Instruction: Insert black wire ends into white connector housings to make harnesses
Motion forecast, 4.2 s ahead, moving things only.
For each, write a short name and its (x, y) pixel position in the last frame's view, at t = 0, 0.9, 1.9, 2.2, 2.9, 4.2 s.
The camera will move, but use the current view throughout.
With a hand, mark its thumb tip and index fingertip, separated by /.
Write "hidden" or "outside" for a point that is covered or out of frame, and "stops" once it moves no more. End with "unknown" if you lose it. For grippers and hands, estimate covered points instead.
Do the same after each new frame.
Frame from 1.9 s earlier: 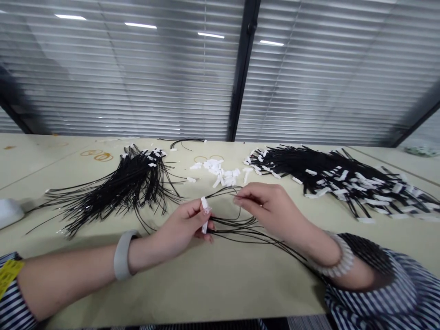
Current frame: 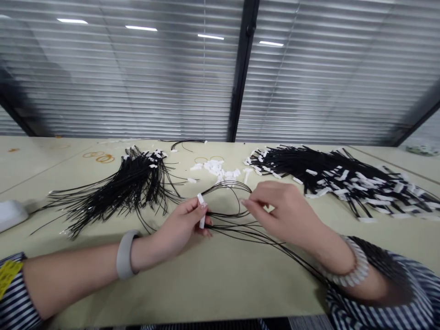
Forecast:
black wire harness with white connectors: (223, 213) (226, 210) (225, 223) (225, 224) (225, 227) (225, 232)
left hand: (210, 205)/(207, 214) (208, 205)/(206, 214) (219, 222)/(213, 233) (220, 223)/(214, 235) (220, 226)/(214, 238) (220, 230)/(218, 241)
right hand: (244, 202)/(252, 213) (301, 156)/(295, 144) (235, 206)/(237, 213) (234, 209)/(238, 218) (234, 211)/(245, 227) (226, 212)/(232, 226)

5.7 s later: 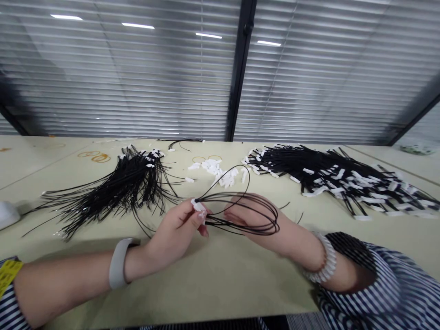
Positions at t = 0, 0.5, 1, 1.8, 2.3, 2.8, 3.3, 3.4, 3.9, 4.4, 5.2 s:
black wire harness with white connectors: (232, 211) (230, 203) (227, 201) (221, 206) (219, 214) (219, 216) (219, 217) (219, 217) (221, 219) (220, 222) (221, 217)
left hand: (203, 213)/(207, 219) (204, 207)/(205, 218) (205, 203)/(204, 214) (205, 202)/(204, 214) (207, 209)/(208, 223) (206, 210)/(208, 224) (205, 213)/(209, 224) (206, 212)/(209, 224) (210, 213)/(210, 225) (209, 216)/(210, 228) (211, 213)/(207, 223)

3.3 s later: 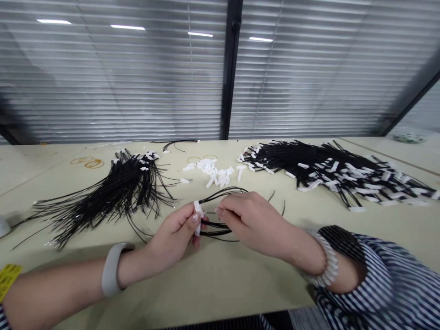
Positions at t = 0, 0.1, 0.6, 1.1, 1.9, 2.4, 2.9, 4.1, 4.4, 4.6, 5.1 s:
black wire harness with white connectors: (213, 217) (213, 217) (214, 219) (214, 222) (215, 216) (212, 206) (210, 193) (209, 185) (204, 186) (212, 196) (215, 208)
left hand: (199, 214)/(204, 225) (199, 213)/(204, 224) (204, 213)/(205, 225) (203, 216)/(204, 229) (205, 213)/(202, 223) (194, 201)/(193, 211) (186, 192)/(185, 201) (188, 188)/(192, 194) (189, 188)/(193, 195) (195, 191)/(199, 200) (203, 199)/(206, 209)
right hand: (223, 211)/(229, 222) (223, 210)/(229, 223) (226, 213)/(239, 228) (223, 214)/(240, 228) (220, 207)/(231, 224) (229, 200)/(223, 199) (245, 189)/(237, 187) (260, 175)/(260, 176) (280, 172)/(274, 157) (243, 204)/(236, 182) (227, 203)/(225, 210)

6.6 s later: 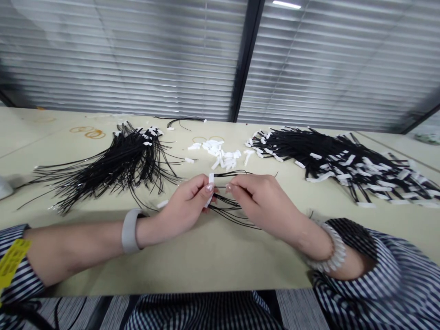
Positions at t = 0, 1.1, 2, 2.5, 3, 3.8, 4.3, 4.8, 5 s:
black wire harness with white connectors: (223, 194) (224, 179) (230, 182) (231, 179) (222, 172) (231, 178) (224, 190) stops
left hand: (215, 185)/(211, 199) (201, 171)/(203, 179) (203, 172)/(206, 181) (206, 172)/(208, 180) (204, 174)/(204, 176) (206, 173)/(206, 177) (213, 178)/(213, 187) (214, 181)/(215, 190) (214, 181)/(215, 191)
right hand: (232, 187)/(240, 200) (257, 184)/(256, 194) (218, 217)/(197, 191) unknown

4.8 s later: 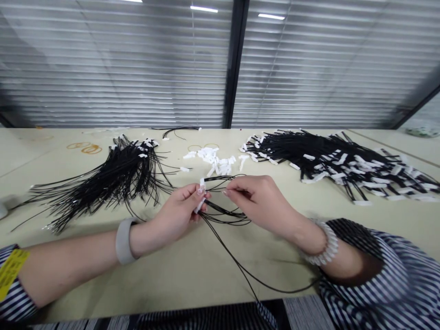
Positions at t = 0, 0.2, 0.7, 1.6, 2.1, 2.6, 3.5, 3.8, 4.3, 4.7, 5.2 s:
black wire harness with white connectors: (218, 201) (218, 201) (219, 205) (222, 196) (222, 191) (221, 188) (218, 188) (222, 192) (217, 203) (217, 205) (219, 208)
left hand: (208, 189)/(209, 199) (208, 189)/(210, 199) (211, 192)/(211, 206) (200, 184)/(202, 194) (199, 183)/(199, 191) (197, 182)/(199, 191) (196, 182)/(197, 190) (200, 185)/(201, 193) (207, 189)/(206, 205) (208, 193)/(204, 210) (210, 198)/(206, 213)
right hand: (230, 191)/(228, 199) (229, 192)/(230, 202) (225, 194)/(234, 210) (251, 197)/(236, 175) (252, 191)/(240, 169) (261, 163)/(257, 161) (282, 158)/(274, 139) (319, 135)/(323, 126) (229, 192)/(214, 182) (225, 197)/(222, 194) (219, 199)/(227, 200)

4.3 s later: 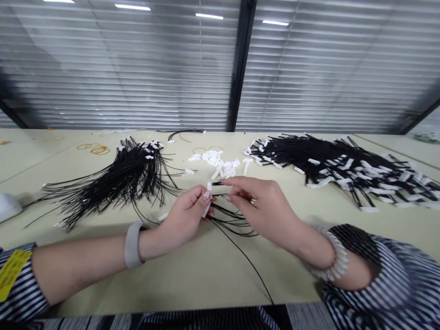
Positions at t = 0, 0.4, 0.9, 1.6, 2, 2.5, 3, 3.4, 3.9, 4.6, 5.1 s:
black wire harness with white connectors: (223, 205) (223, 207) (224, 211) (226, 198) (226, 189) (225, 186) (216, 166) (216, 163) (221, 192) (223, 206) (225, 208)
left hand: (213, 192)/(212, 207) (214, 195)/(210, 212) (215, 200)/(211, 215) (207, 187)/(209, 198) (201, 181)/(204, 191) (199, 180)/(202, 188) (189, 166)/(194, 174) (186, 163)/(192, 171) (204, 184)/(205, 192) (214, 193)/(214, 207) (216, 196)/(215, 210)
right hand: (235, 195)/(220, 184) (230, 199)/(228, 197) (225, 201)/(233, 202) (238, 194)/(236, 192) (260, 187)/(267, 202) (251, 221)/(266, 233) (225, 241)/(214, 220) (283, 152)/(263, 158) (244, 192)/(245, 201) (232, 202)/(225, 207) (234, 202)/(227, 194)

